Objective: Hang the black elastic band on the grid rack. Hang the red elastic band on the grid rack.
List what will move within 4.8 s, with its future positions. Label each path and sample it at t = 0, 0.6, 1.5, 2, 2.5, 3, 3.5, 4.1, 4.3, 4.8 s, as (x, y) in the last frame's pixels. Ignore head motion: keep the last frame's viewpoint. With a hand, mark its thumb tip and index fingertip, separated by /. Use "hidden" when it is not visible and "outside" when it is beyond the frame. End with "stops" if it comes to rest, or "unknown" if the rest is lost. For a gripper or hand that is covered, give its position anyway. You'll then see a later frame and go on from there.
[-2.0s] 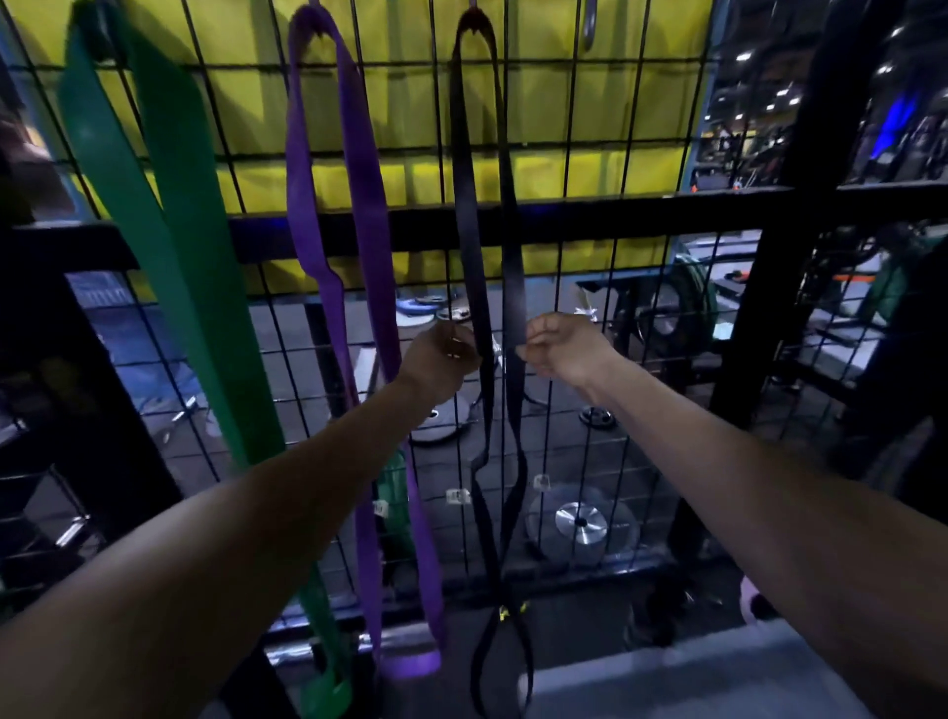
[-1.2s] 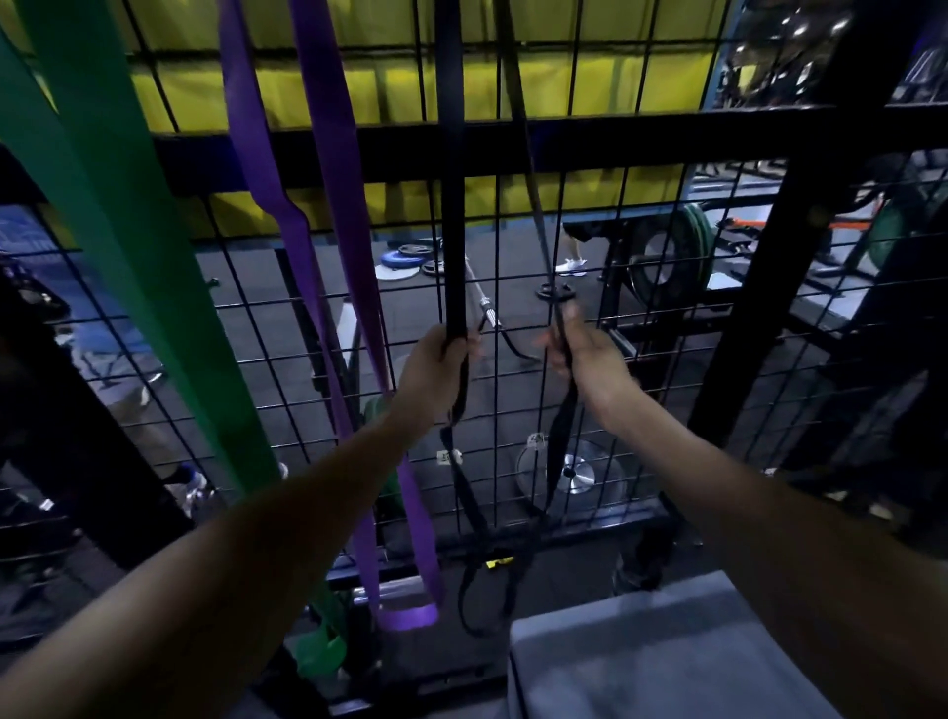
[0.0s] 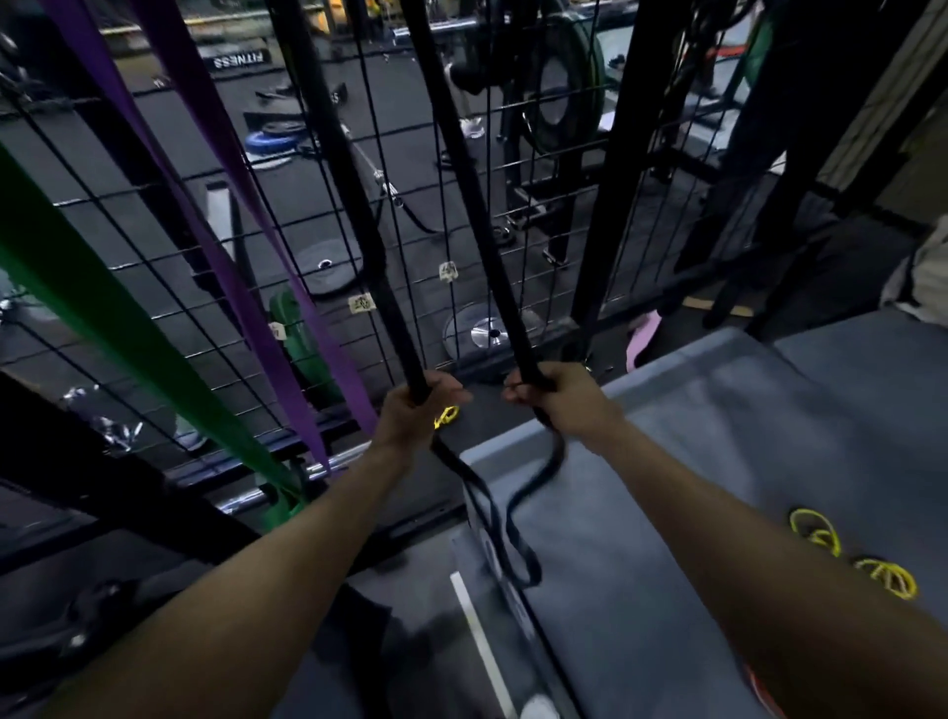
black elastic band: (382, 297) (423, 389) (362, 16) stops
red elastic band: (758, 689) (758, 689) (758, 689) (758, 689) (886, 712) outside (916, 432) (675, 242) (629, 206) (521, 98)
left hand: (446, 385)/(454, 387) (464, 525)/(468, 511) (625, 511)/(620, 492) (761, 652)/(760, 631) (759, 685)/(750, 672) (789, 578)/(789, 582) (802, 299)/(802, 320) (684, 76)/(630, 85) (719, 7)/(707, 13) outside
right hand: (528, 396)/(518, 390) (568, 507)/(563, 510) (687, 522)/(693, 501) (829, 703)/(838, 696) outside (841, 638)/(844, 633) (894, 381)/(897, 396) outside outside outside

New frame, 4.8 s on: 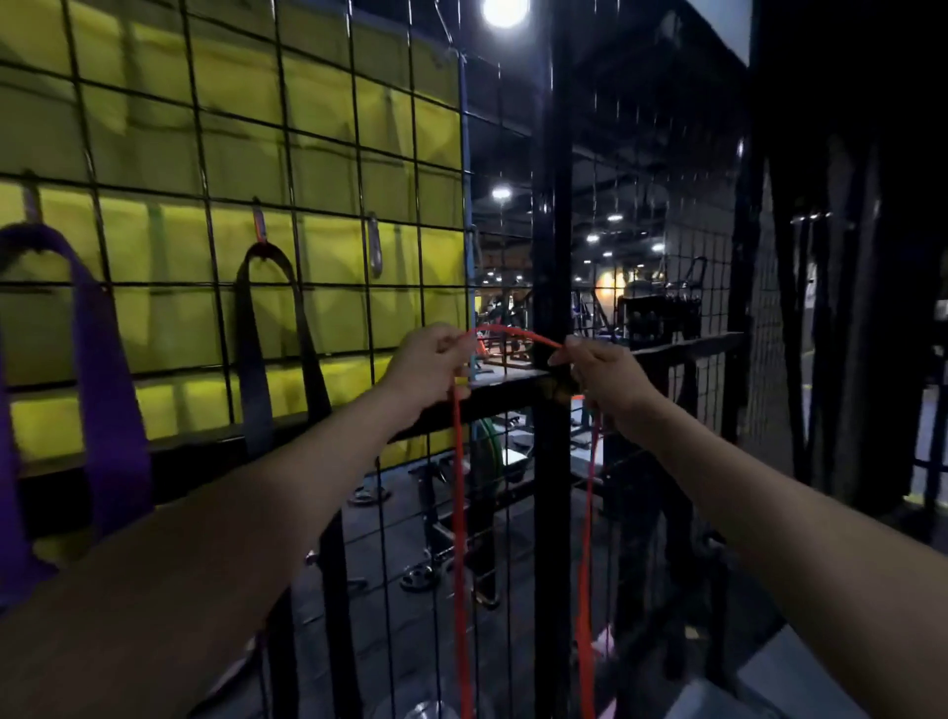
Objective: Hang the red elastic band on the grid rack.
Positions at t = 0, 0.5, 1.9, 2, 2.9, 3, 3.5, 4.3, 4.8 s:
red elastic band: (461, 549) (408, 467) (354, 402) (355, 403) (364, 444) (367, 448) (376, 522) (413, 567) (405, 590)
left hand: (477, 339)/(478, 346) (402, 258)/(401, 263) (376, 226)/(368, 225) (375, 223)/(367, 224) (376, 272)/(375, 259) (373, 285)/(372, 258) (377, 348)/(365, 310) (402, 501)/(400, 447) (417, 672)/(418, 661)
right hand: (568, 333)/(550, 365) (427, 266)/(421, 284) (370, 231)/(374, 245) (371, 228)/(375, 246) (378, 228)/(381, 250) (388, 252)/(383, 262) (402, 372)/(405, 354) (443, 468)/(444, 446) (429, 690)/(434, 663)

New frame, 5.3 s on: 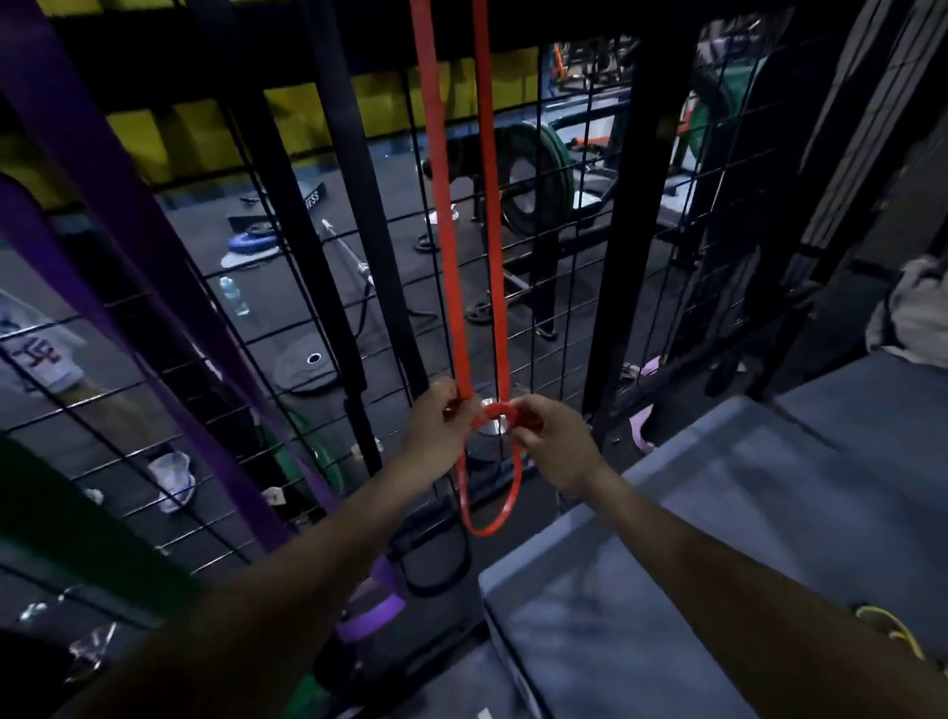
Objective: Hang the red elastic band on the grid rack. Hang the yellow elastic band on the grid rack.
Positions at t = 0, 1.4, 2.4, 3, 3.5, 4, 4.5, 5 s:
red elastic band: (462, 348) (475, 422) outside stops
yellow elastic band: (889, 626) (889, 626) (889, 626) (889, 626) outside (932, 687) (879, 536) (643, 424)
left hand: (477, 394)/(475, 403) (498, 473)/(497, 473) (757, 579)/(756, 564) (886, 688)/(882, 665) (872, 692)/(876, 675) (888, 658)/(891, 636) (859, 463)/(868, 444) (702, 275)/(702, 298)
right hand: (519, 430)/(502, 418) (535, 488)/(532, 517) (818, 592)/(815, 570) outside outside (940, 688)/(937, 684) (930, 483)/(924, 490) (734, 275)/(753, 291)

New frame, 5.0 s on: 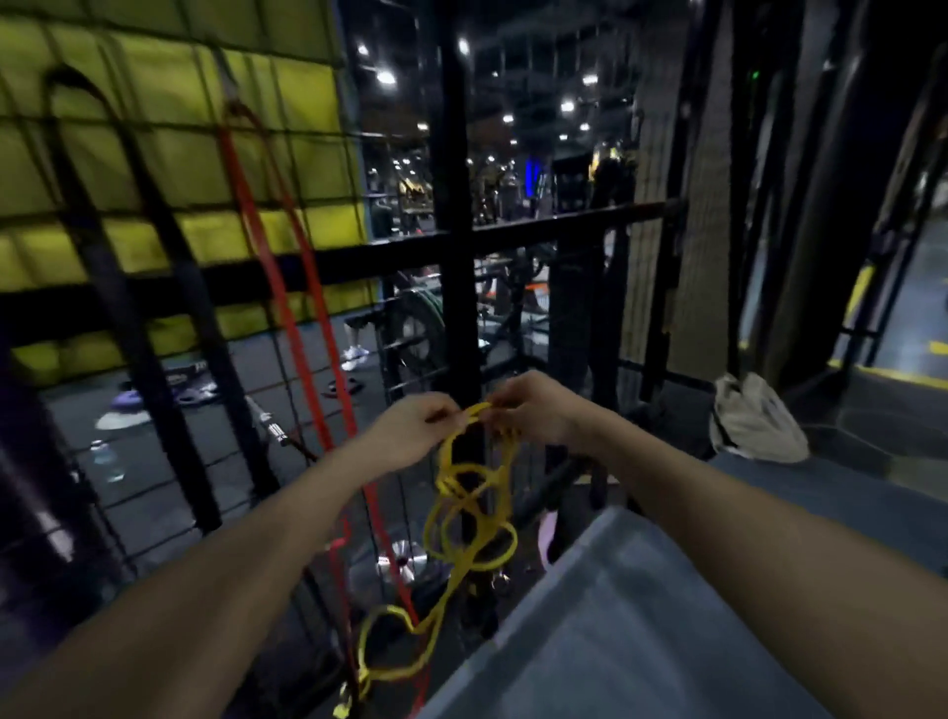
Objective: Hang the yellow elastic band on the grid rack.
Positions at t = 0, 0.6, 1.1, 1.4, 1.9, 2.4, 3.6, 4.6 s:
yellow elastic band: (467, 534) (393, 459) (391, 325) (376, 293) (369, 249) (361, 235) (357, 235) (374, 274)
left hand: (466, 416)/(464, 432) (409, 271)/(401, 282) (349, 137)/(354, 138) (367, 127)/(370, 133) (354, 71)/(352, 77) (344, 70)/(342, 67) (341, 89)/(350, 99) (358, 136)/(352, 101)
right hand: (479, 416)/(486, 426) (415, 252)/(418, 269) (417, 195)/(414, 192) (382, 121)/(379, 120) (354, 76)/(357, 94) (343, 79)/(354, 88) (344, 75)/(357, 93) (363, 99)/(366, 107)

